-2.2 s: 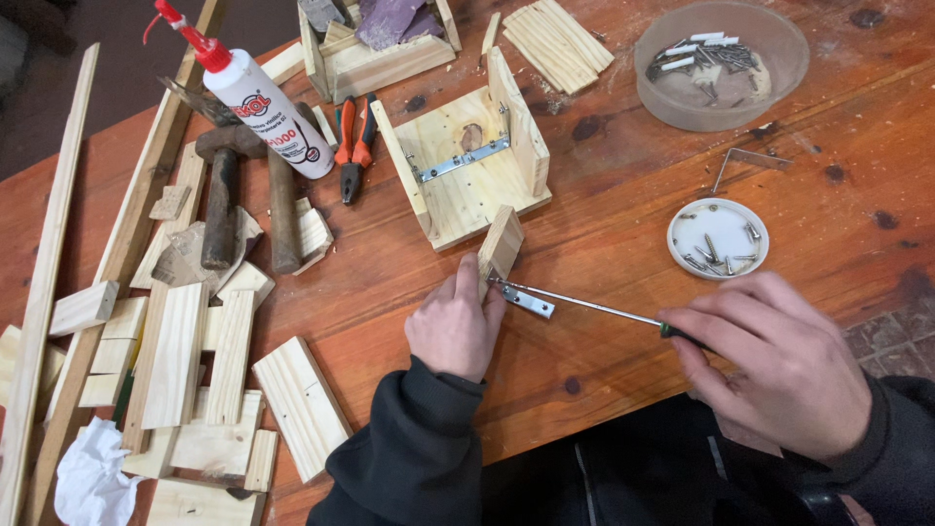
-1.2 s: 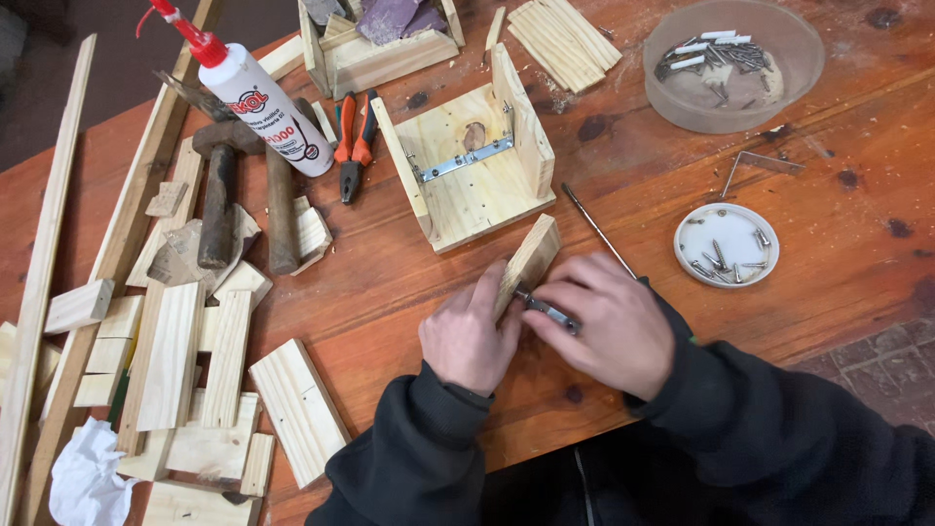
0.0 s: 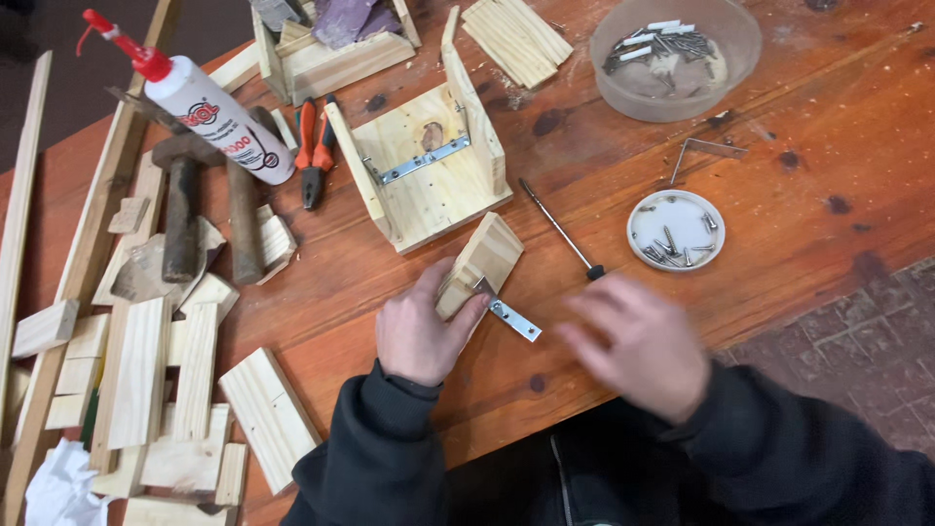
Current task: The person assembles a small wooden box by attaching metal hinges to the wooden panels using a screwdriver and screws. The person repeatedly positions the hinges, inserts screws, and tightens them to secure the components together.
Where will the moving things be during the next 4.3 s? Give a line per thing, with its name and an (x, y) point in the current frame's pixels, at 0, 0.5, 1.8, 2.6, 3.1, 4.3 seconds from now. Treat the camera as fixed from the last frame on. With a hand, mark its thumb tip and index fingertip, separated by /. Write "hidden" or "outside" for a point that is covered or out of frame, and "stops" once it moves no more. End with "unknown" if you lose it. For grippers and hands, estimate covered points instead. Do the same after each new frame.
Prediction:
small wooden panel with a dark grain band: (482, 264) (457, 291) (250, 418) stops
metal L-bracket: (507, 314) (514, 305) (540, 307) (540, 307) (540, 307) (683, 152)
left hand: (483, 302)/(453, 265) (476, 360)/(414, 300) (263, 496)/(218, 485) (247, 502)/(222, 489) (339, 455)/(317, 443) (679, 175)/(666, 169)
right hand: (563, 326)/(564, 306) (518, 328)/(521, 312) (293, 468)/(254, 450) (277, 482)/(246, 462) (416, 373)/(377, 355) (741, 165)/(744, 152)

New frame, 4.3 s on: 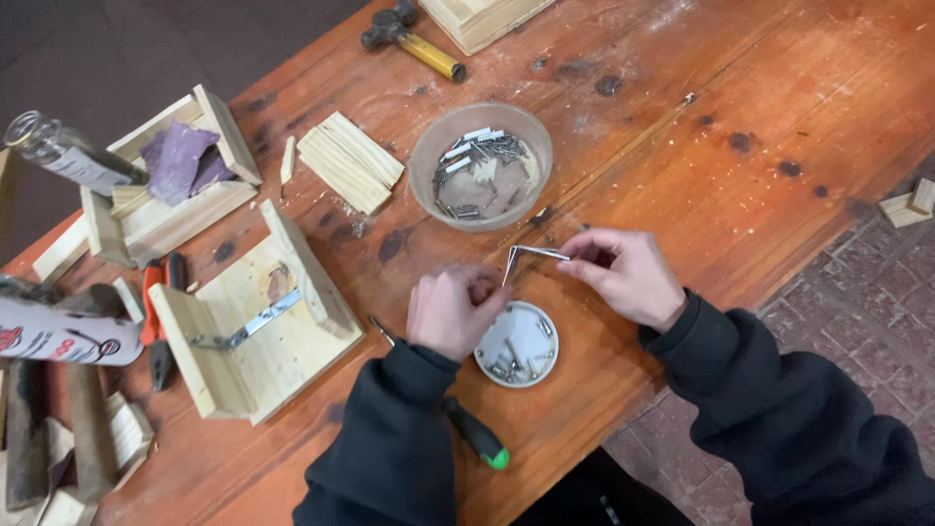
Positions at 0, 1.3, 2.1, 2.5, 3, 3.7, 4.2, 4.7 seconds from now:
screwdriver with black and green handle: (454, 411) (454, 411) (414, 404) (295, 417) (195, 434) (193, 422) (181, 441) (145, 465)
partly assembled wooden box: (257, 324) (264, 327) (301, 434) (313, 485) stops
small plain wooden panel: (308, 270) (305, 271) (357, 382) (373, 435) (364, 447) stops
metal L-bracket: (283, 304) (293, 299) (338, 399) (353, 445) stops
small metal screw: hidden hidden hidden hidden (298, 478) (298, 478) (287, 485) (278, 492)
left hand: (510, 292)/(501, 284) (365, 377)/(310, 341) outside/(350, 473) outside/(354, 525) (172, 446)/(137, 419) (220, 449)/(193, 425) (246, 469)/(256, 441) (255, 468)/(271, 435)
right hand: (565, 266)/(563, 255) (440, 436)/(438, 409) (447, 432)/(405, 396) (315, 430)/(293, 420) (155, 456)/(132, 402) (143, 435)/(131, 384) (122, 453)/(122, 401) (116, 461)/(75, 415)

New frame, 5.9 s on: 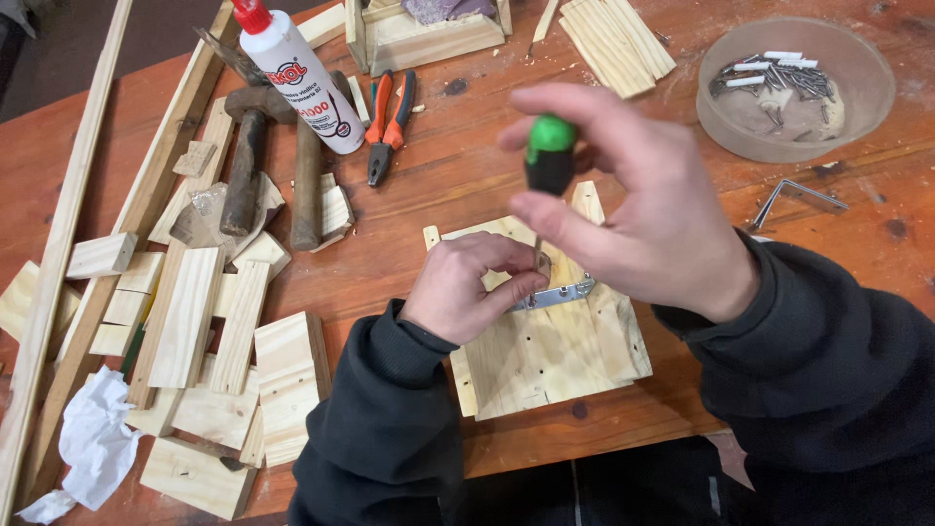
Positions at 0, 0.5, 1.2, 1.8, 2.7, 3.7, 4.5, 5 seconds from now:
screwdriver with black and green handle: (545, 187) (788, 257) (691, 326) (739, 297) (672, 323) (611, 197) (595, 199) (602, 186)
small metal screw: (532, 298) (575, 321) (636, 354) (737, 342) hidden hidden hidden hidden
left hand: (543, 278)/(541, 268) (541, 297)/(532, 300) (721, 384)/(726, 374) (851, 366)/(859, 350) (587, 244)/(585, 225) (568, 262)/(580, 251) (577, 273)/(593, 260) (577, 271)/(583, 266)
right hand: (510, 203)/(517, 99) (791, 291)/(913, 288) (690, 362)/(716, 341) (865, 360)/(862, 351) (677, 374)/(695, 338) (587, 186)/(642, 123) (571, 181)/(604, 102) (571, 180)/(611, 97)

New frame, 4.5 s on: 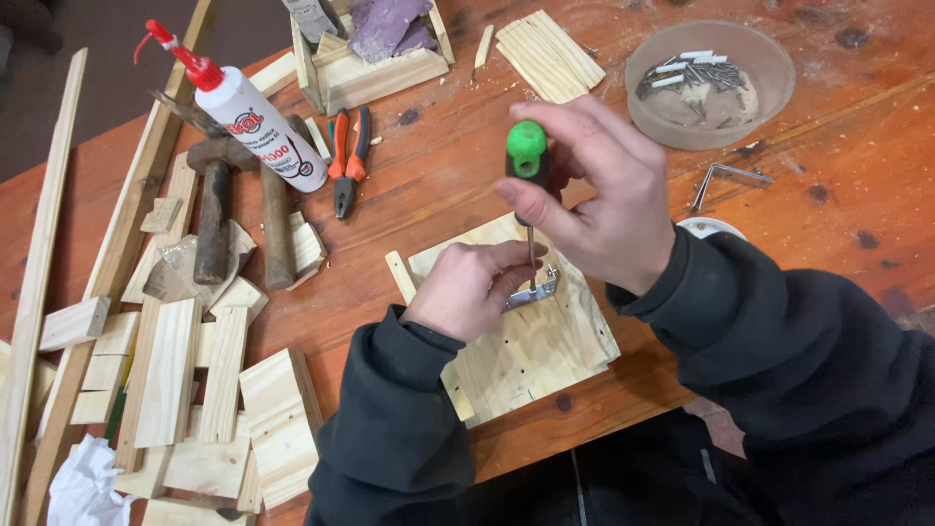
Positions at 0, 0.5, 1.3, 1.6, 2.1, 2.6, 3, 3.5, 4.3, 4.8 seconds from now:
screwdriver with black and green handle: (526, 197) (532, 185) (519, 197) (514, 198) (510, 198) (507, 216) (492, 211) (498, 193) (501, 196) (497, 189)
left hand: (532, 269)/(546, 256) (533, 267)/(538, 263) (524, 265)/(526, 267) (527, 267)/(525, 269) (533, 255)/(538, 251) (533, 252)/(520, 254) (531, 250)/(513, 258) (529, 252)/(523, 249) (525, 257)/(529, 251) (529, 263)/(531, 247)
right hand: (499, 183)/(516, 113) (501, 183)/(520, 108) (481, 167)/(495, 124) (507, 148)/(486, 128) (516, 163)/(479, 124) (499, 181)/(465, 147) (476, 201)/(446, 129) (486, 175)/(456, 112) (460, 190)/(465, 138) (486, 176)/(451, 120)

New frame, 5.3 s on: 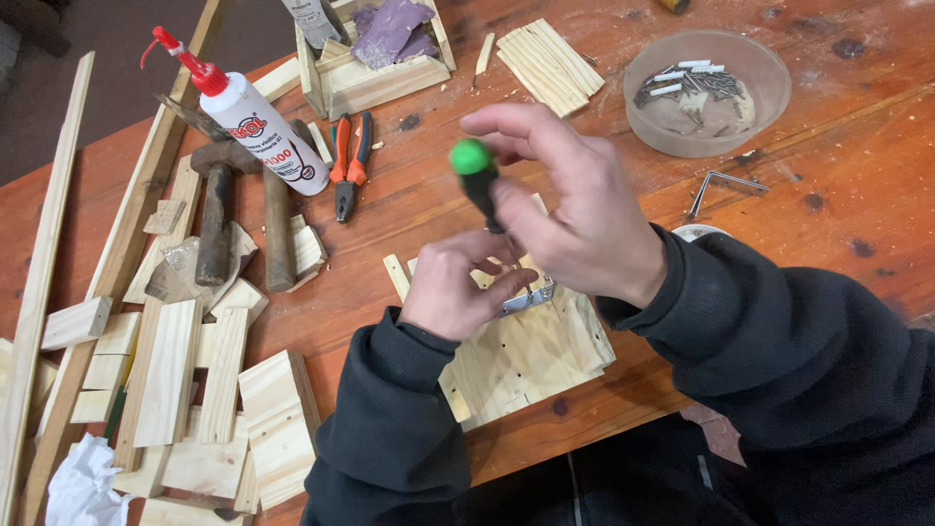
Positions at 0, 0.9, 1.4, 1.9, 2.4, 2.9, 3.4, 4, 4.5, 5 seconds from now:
screwdriver with black and green handle: (486, 202) (585, 198) (666, 305) (650, 310) (671, 314) stops
partly assembled wooden box: (501, 320) (501, 320) (501, 320) (501, 320) (501, 320) (501, 320) (493, 318) (456, 193) (459, 181) (459, 181)
small plain wooden panel: (590, 324) (590, 324) (590, 324) (590, 324) (590, 324) (590, 324) (574, 284) (529, 170) (510, 276) (511, 308)
metal L-bracket: (535, 297) (535, 297) (535, 297) (535, 297) (535, 297) (535, 297) (512, 305) (511, 203) (539, 315) (553, 332)
small metal screw: (529, 294) hidden hidden (570, 308) (732, 386) hidden hidden hidden hidden hidden
left hand: (533, 274)/(517, 261) (535, 278)/(519, 238) (522, 305)/(517, 295) (559, 315)/(556, 310) (719, 388)/(729, 382) (611, 407)/(600, 380) (553, 387)/(557, 362) (492, 242)/(497, 229) (468, 281)/(473, 259) (507, 320)/(501, 272)
right hand: (506, 185)/(469, 128) (549, 203)/(568, 113) (665, 331)/(705, 348) (651, 341)/(660, 329) (737, 388)/(736, 374) (714, 289)/(717, 278) (539, 300)/(558, 234) (539, 177)/(529, 116) (565, 275)/(540, 263) (546, 290)/(515, 288)

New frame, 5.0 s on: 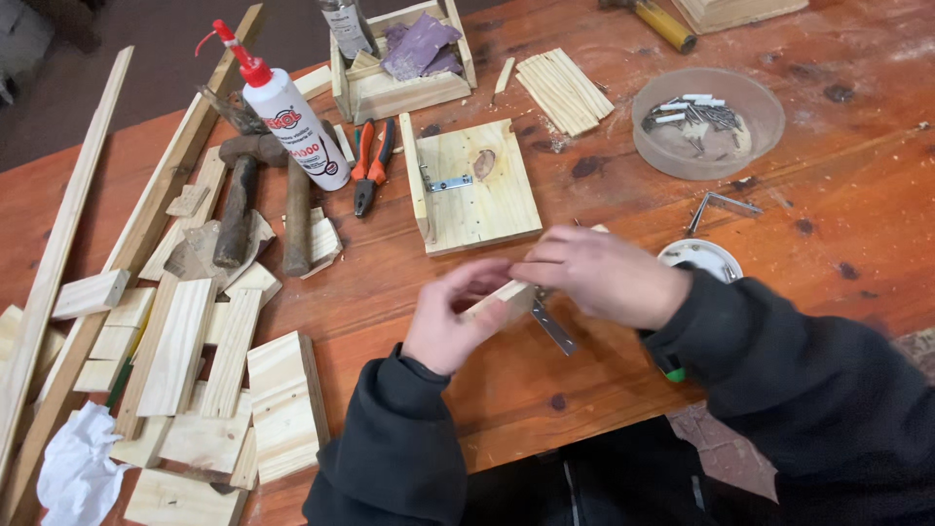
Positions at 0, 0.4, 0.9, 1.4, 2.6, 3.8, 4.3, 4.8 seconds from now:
screwdriver with black and green handle: (665, 365) (666, 335) (668, 298) (602, 363) (605, 358) (610, 349) (616, 346) (620, 329)
small plain wooden panel: (514, 292) (526, 278) (544, 260) (482, 265) (486, 261) stops
metal L-bracket: (551, 324) (546, 318) (548, 314) (495, 315) (498, 312) stops
left hand: (510, 303)/(507, 259) (522, 304)/(518, 274) (527, 298)/(506, 287) (470, 304)/(458, 287) (473, 301)/(464, 275) (477, 296)/(459, 290) stops
right hand: (547, 281)/(518, 277) (564, 276)/(557, 256) (671, 320)/(658, 287) (613, 381)/(591, 359) (616, 364)/(595, 352) (620, 349)/(642, 392) (637, 351)/(617, 345) (634, 343)/(624, 341)

